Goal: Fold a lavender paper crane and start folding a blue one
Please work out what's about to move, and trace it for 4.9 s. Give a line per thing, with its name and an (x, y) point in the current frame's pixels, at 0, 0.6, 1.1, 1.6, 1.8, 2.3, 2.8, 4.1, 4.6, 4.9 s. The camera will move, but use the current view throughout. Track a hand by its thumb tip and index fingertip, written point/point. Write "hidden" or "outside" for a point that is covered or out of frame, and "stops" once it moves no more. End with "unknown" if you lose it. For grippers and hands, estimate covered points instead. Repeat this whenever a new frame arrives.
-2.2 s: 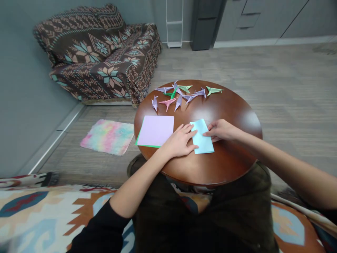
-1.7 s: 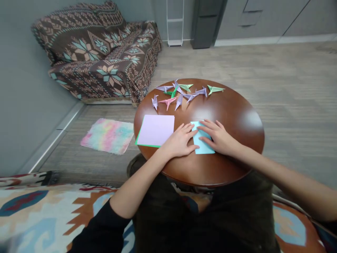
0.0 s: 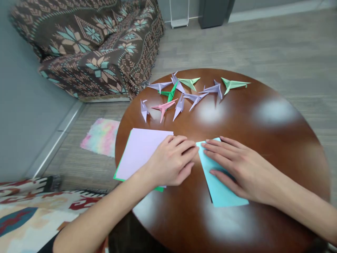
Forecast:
left hand: (192, 161)/(199, 151) (201, 168)/(200, 150) (205, 169)/(201, 147) (213, 178)/(206, 149) (213, 177)/(207, 149) (215, 182)/(208, 149) (215, 183)/(209, 149) (216, 186)/(210, 151) stops
right hand: (212, 169)/(202, 154) (212, 170)/(199, 151) (212, 166)/(199, 148) (216, 172)/(205, 149) (221, 183)/(212, 155) (223, 187)/(215, 155) (222, 185)/(215, 155) (233, 194)/(241, 187) (231, 193)/(241, 188) (229, 192)/(240, 187)

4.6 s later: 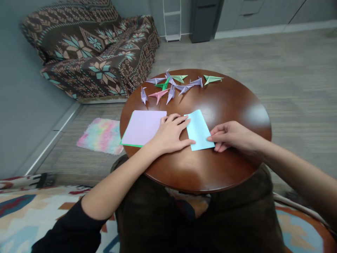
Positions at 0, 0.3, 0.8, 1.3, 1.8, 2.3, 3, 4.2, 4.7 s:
left hand: (195, 143)/(192, 121) (195, 143)/(192, 121) (194, 143)/(192, 120) (196, 140)/(192, 121) (198, 144)/(197, 120) (198, 147)/(199, 121) (198, 146)/(202, 123) (199, 145)/(197, 122) (198, 146)/(202, 126)
right hand: (203, 141)/(211, 140) (202, 142)/(210, 140) (202, 128)/(197, 124) (201, 132)/(196, 130) (203, 136)/(195, 127) (205, 138)/(199, 130) (208, 127)/(203, 123) (199, 141)/(201, 130) (203, 138)/(202, 130)

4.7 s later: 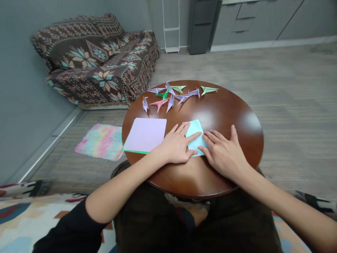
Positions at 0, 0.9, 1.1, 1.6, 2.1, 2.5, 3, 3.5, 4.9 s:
right hand: (201, 145)/(201, 137) (201, 139)/(199, 132) (199, 138)/(200, 129) (197, 125)/(198, 120) (188, 137)/(188, 127) (195, 135)/(192, 126) (198, 134)/(197, 127) (203, 142)/(201, 134) (213, 168)/(209, 157)

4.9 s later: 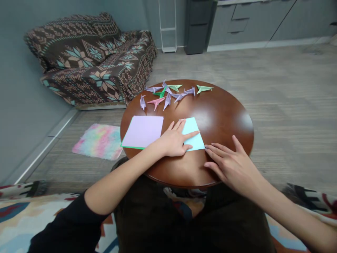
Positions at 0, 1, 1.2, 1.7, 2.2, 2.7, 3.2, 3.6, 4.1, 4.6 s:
light blue origami paper: (192, 134) (192, 135) (196, 144) (193, 148) (192, 142) (218, 135) (188, 134) (192, 144) (193, 148) (192, 138)
left hand: (191, 146)/(199, 132) (192, 135)/(191, 117) (190, 133)/(190, 134) (191, 139)/(190, 142) (189, 135)/(187, 137) (183, 134)/(184, 137) (189, 127)/(188, 133) (190, 130)/(190, 138) (188, 128)/(190, 137) (181, 119)/(188, 127)
right hand: (205, 160)/(202, 150) (193, 135)/(197, 137) (197, 137)/(198, 142) (200, 139)/(197, 142) (207, 133)/(207, 132) (224, 126)/(226, 130) (201, 119)/(202, 125) (197, 131)/(202, 139) (201, 131)/(206, 141) (198, 132)/(204, 141)

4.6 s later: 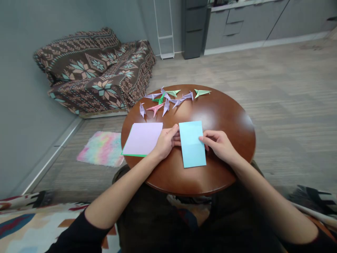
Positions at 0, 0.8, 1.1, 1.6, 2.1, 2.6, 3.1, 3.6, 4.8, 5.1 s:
light blue origami paper: (192, 144) (193, 133) (193, 130) (187, 138) (192, 135) (188, 138) (194, 136) (198, 130) (186, 120) (182, 124)
left hand: (180, 126)/(188, 132) (188, 134)/(181, 125) (188, 134)/(187, 127) (182, 127)/(180, 128) (189, 134)/(186, 134) (188, 135)/(186, 137) (188, 136)/(188, 133) (183, 133)/(185, 129) (179, 116)/(180, 118) (176, 120)/(179, 121)
right hand: (198, 138)/(204, 146) (200, 133)/(204, 132) (197, 134)/(199, 126) (200, 129)/(200, 123) (188, 137)/(195, 140) (183, 143)/(192, 142) (204, 132)/(209, 135) (210, 129)/(213, 130) (194, 112)/(194, 117) (187, 118)/(186, 122)

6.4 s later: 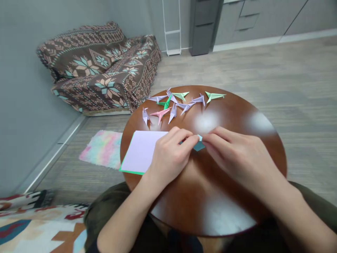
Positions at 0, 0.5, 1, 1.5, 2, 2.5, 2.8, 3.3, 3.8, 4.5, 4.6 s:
light blue origami paper: (199, 143) (202, 148) (202, 148) (202, 148) (202, 149) (208, 151) (211, 147) (207, 150) (209, 147) (216, 148) (217, 148)
left hand: (193, 141)/(198, 142) (198, 145)/(198, 148) (199, 145)/(198, 146) (201, 147)/(202, 148) (200, 147)/(202, 148) (198, 141)/(199, 144) (206, 143)/(206, 134) (204, 141)/(206, 130) (197, 136)/(197, 133) (202, 141)/(199, 140) (201, 141)/(199, 140)
right hand: (209, 142)/(206, 144) (207, 146)/(209, 153) (208, 145)/(209, 150) (208, 147)/(211, 153) (207, 147)/(209, 153) (209, 145)/(211, 149) (209, 137)/(217, 144) (202, 141)/(207, 144) (211, 135)/(214, 138) (214, 132)/(220, 132) (214, 132)/(220, 133)

